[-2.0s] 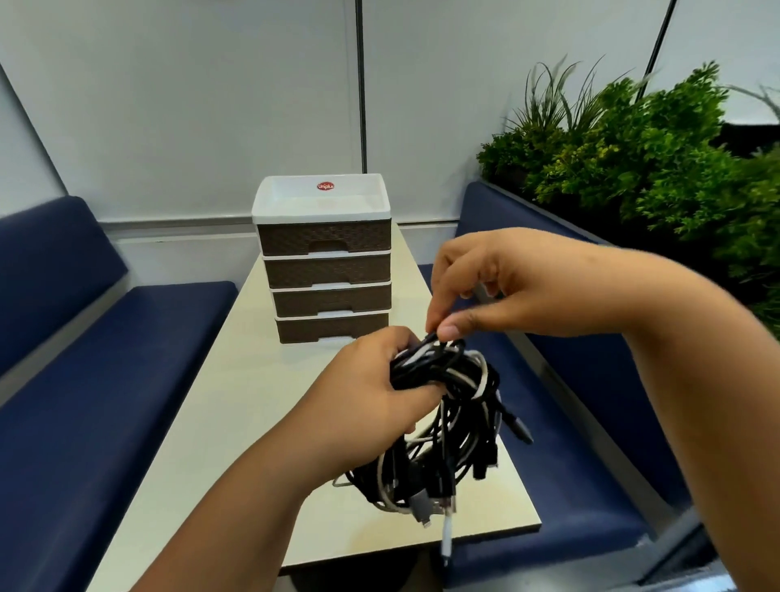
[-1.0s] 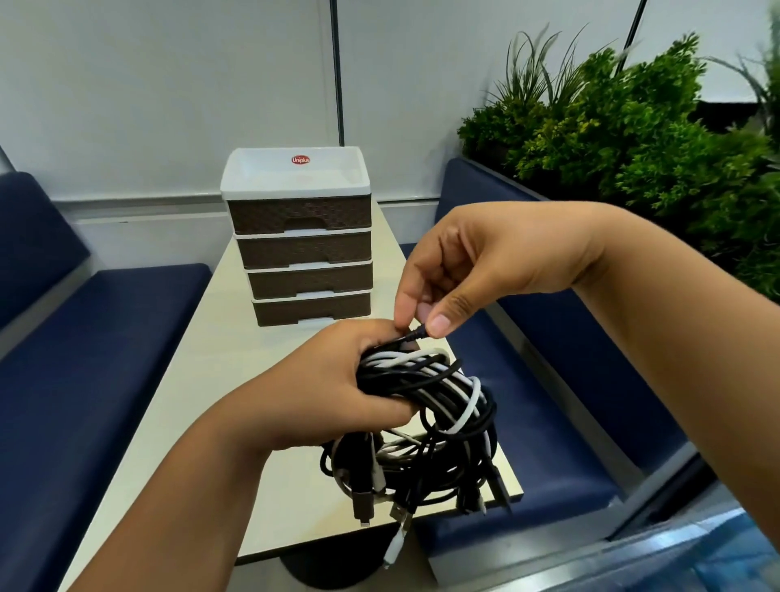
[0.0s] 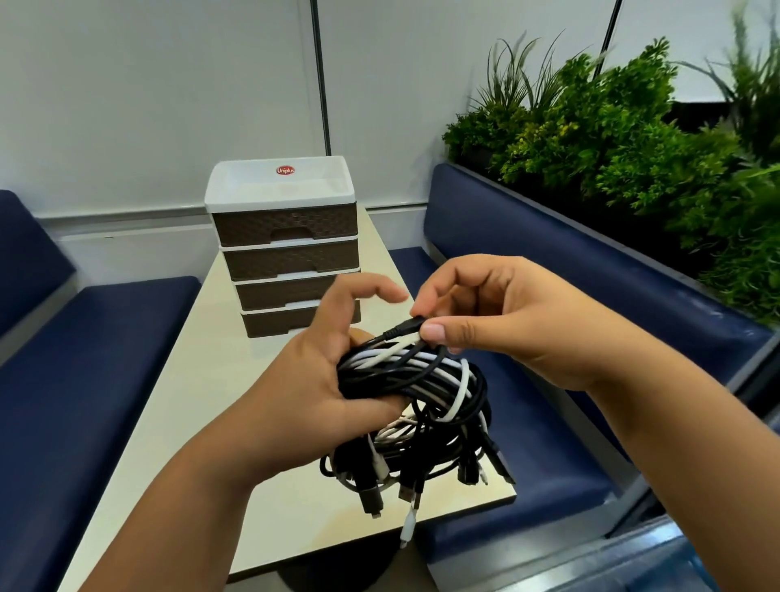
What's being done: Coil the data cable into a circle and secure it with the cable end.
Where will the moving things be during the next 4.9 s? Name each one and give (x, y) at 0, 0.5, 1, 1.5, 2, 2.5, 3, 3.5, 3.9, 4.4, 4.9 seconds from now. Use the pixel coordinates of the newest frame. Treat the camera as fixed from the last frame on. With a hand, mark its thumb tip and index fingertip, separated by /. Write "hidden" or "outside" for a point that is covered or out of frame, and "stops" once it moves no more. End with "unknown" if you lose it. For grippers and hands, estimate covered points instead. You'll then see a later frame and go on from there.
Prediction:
coiled bundle of black and white cables: (412, 415) (413, 416) (402, 411) (413, 414) (396, 400) (387, 382) (375, 353) (348, 359) (344, 415) (333, 485) (337, 479)
left hand: (398, 399)/(406, 307) (411, 394)/(419, 331) (391, 382)/(398, 335) (395, 398)/(399, 315) (388, 374)/(386, 306) (391, 350)/(384, 288) (349, 313)/(339, 313) (312, 321)/(305, 330) (310, 378)/(301, 389) (269, 443)/(303, 458) (264, 441)/(269, 469)
right hand: (429, 333)/(417, 316) (436, 341)/(433, 311) (422, 326)/(439, 323) (408, 343)/(401, 337) (390, 303)/(398, 322) (389, 278)/(406, 306) (460, 320)/(408, 335) (454, 333)/(393, 344) (393, 392)/(365, 393) (369, 447)/(346, 451) (366, 429)/(352, 435)

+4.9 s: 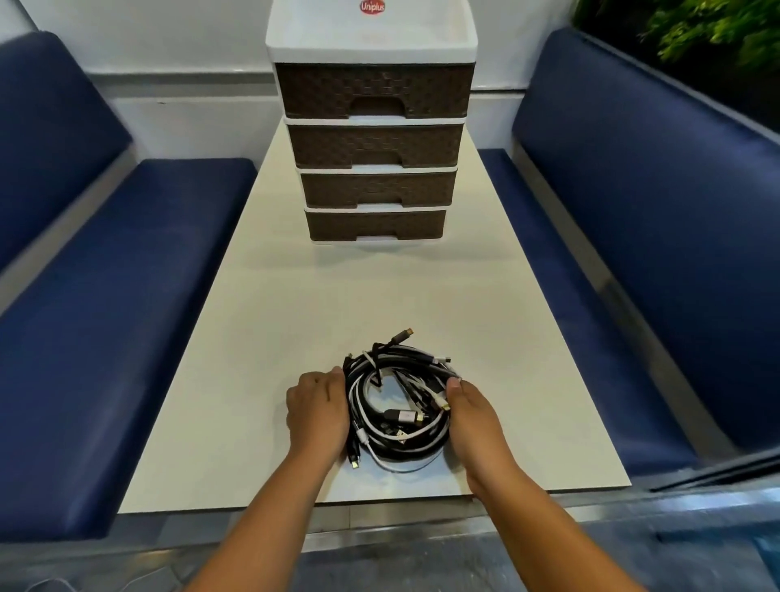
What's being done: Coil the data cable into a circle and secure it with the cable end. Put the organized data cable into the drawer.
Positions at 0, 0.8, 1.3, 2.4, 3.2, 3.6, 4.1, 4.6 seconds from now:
brown woven-pattern plastic drawer: (375, 225) (375, 225) (375, 225) (375, 225) (375, 225) (375, 222) (377, 245) (379, 256)
left hand: (332, 367)/(337, 397) (364, 385)/(349, 360) (361, 378)/(348, 357) (371, 220)/(346, 202) (364, 125)/(336, 38) (350, 105)/(335, 36) (356, 100)/(334, 40) (357, 97)/(334, 38)
right hand: (454, 377)/(435, 379) (442, 392)/(443, 363) (436, 377)/(429, 354) (422, 241)/(419, 240) (376, 227)/(372, 232) (372, 220)/(368, 222) (372, 244)/(366, 255) (376, 261)/(372, 269)

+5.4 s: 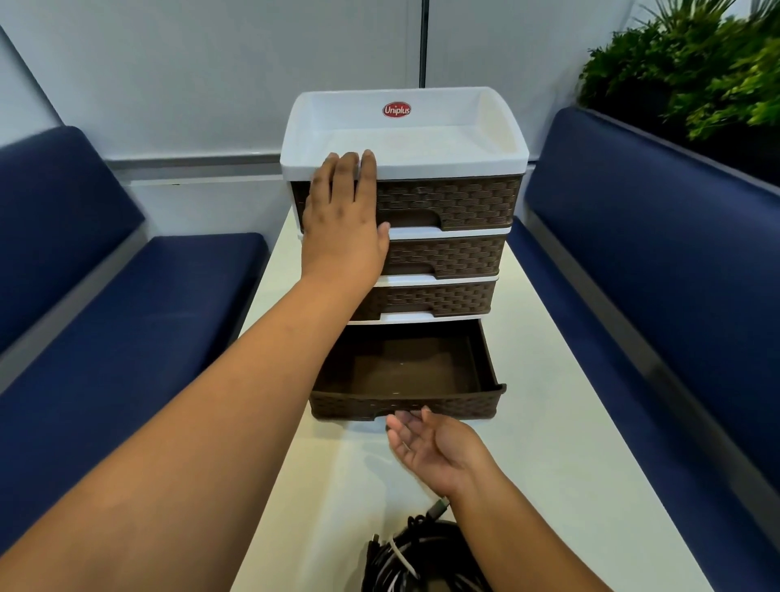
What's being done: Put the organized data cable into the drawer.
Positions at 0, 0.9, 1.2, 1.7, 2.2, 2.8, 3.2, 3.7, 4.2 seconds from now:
coiled bundle of black and white cables: (427, 564) outside (450, 580) (449, 583) (443, 536) (419, 341) (414, 375) (405, 384) (408, 383)
left hand: (384, 217)/(363, 150) (420, 550)/(395, 478) (446, 575)/(415, 524) (433, 567)/(406, 536) (414, 503)/(396, 482) (391, 297)/(363, 287) (409, 339)/(379, 357) (398, 356)/(381, 374) (395, 359)/(379, 374)
right hand: (414, 414)/(397, 413) (552, 579)/outside outside outside (492, 561)/(492, 533) (466, 311)/(461, 306) (447, 331)/(443, 348) (433, 338)/(427, 359) (454, 394)/(448, 392)

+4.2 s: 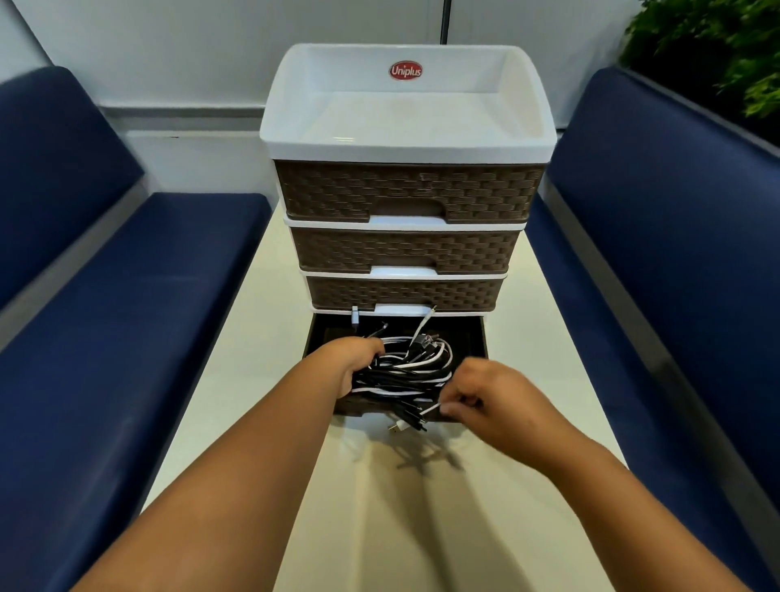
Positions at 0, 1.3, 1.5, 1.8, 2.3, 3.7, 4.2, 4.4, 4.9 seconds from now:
coiled bundle of black and white cables: (402, 372) (402, 361) (404, 360) (401, 358) (401, 357) (401, 352) (388, 355) (389, 351) (399, 359)
left hand: (388, 353)/(372, 364) (383, 339)/(383, 357) (383, 331)/(365, 346) (375, 312)/(351, 334) (352, 326)/(347, 337) (393, 378)/(367, 343) (398, 376)/(368, 344) (397, 378)/(369, 342) (329, 370)/(304, 341)
right hand: (445, 404)/(439, 401) (439, 376)/(434, 387) (438, 381)/(437, 387) (413, 400)/(420, 379) (434, 384)/(437, 391) (426, 378)/(429, 363) (394, 358)/(413, 327) (395, 356)/(414, 326) (458, 391)/(477, 353)

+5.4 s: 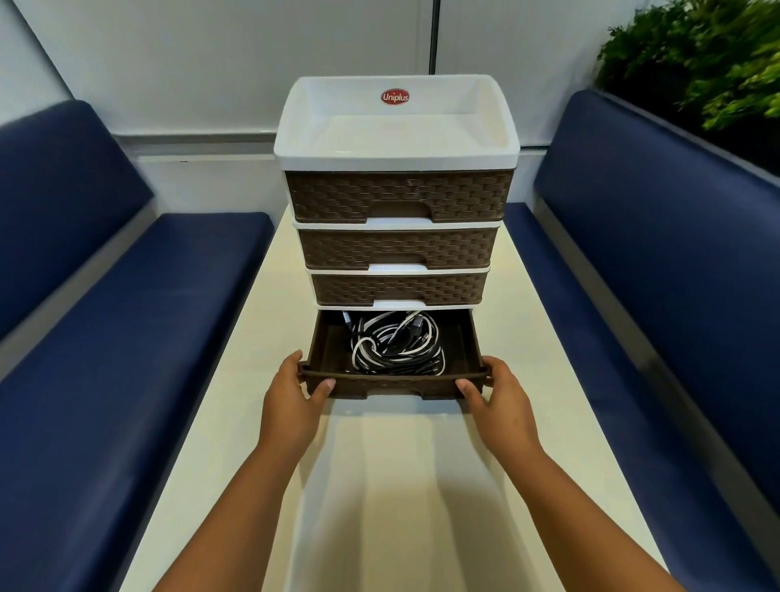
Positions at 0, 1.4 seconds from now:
brown woven-pattern plastic drawer: (395, 381) (398, 321)
left hand: (331, 380)/(300, 352) (344, 315)/(320, 299)
right hand: (462, 378)/(475, 357) (455, 311)/(472, 293)

